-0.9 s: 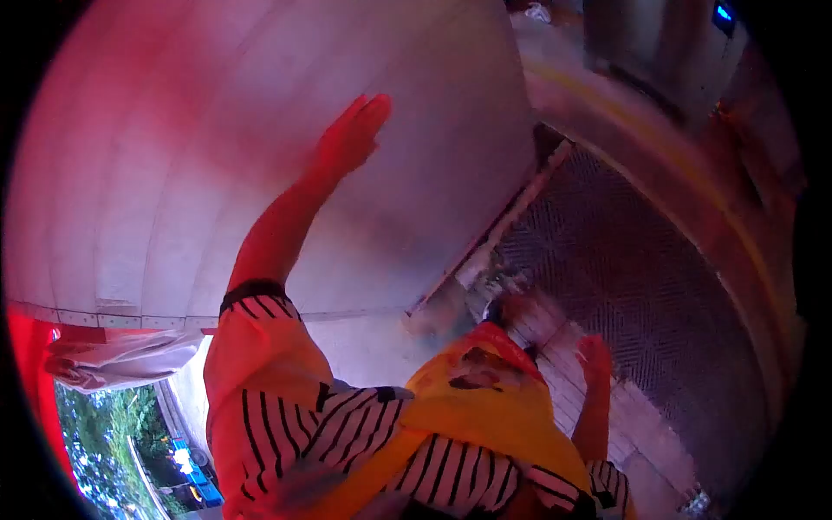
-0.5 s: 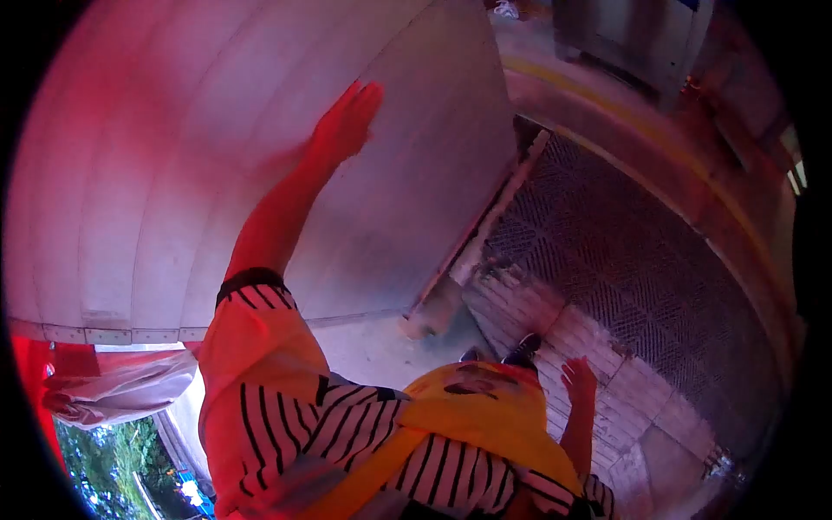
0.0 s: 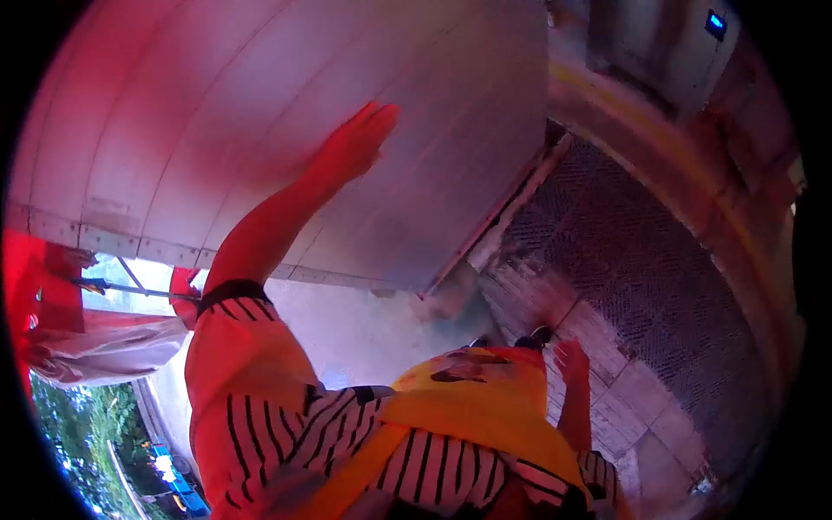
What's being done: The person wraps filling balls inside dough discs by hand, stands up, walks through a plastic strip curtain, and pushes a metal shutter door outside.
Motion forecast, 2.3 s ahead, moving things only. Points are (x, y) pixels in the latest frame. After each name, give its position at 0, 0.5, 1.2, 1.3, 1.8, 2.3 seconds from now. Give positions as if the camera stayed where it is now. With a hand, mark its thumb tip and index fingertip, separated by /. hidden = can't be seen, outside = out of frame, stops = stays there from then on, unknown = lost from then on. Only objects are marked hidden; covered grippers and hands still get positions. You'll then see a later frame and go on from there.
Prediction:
left hand: (383, 152)/(394, 115) (350, 196)/(355, 164) (294, 264)/(304, 242) (293, 260)/(304, 242) (313, 245)/(318, 224) (290, 319)/(288, 304)
right hand: (578, 340)/(566, 342) (558, 386)/(544, 382) (533, 420)/(522, 418) (532, 430)/(521, 428) (505, 439)/(498, 436) (366, 356)/(379, 343)

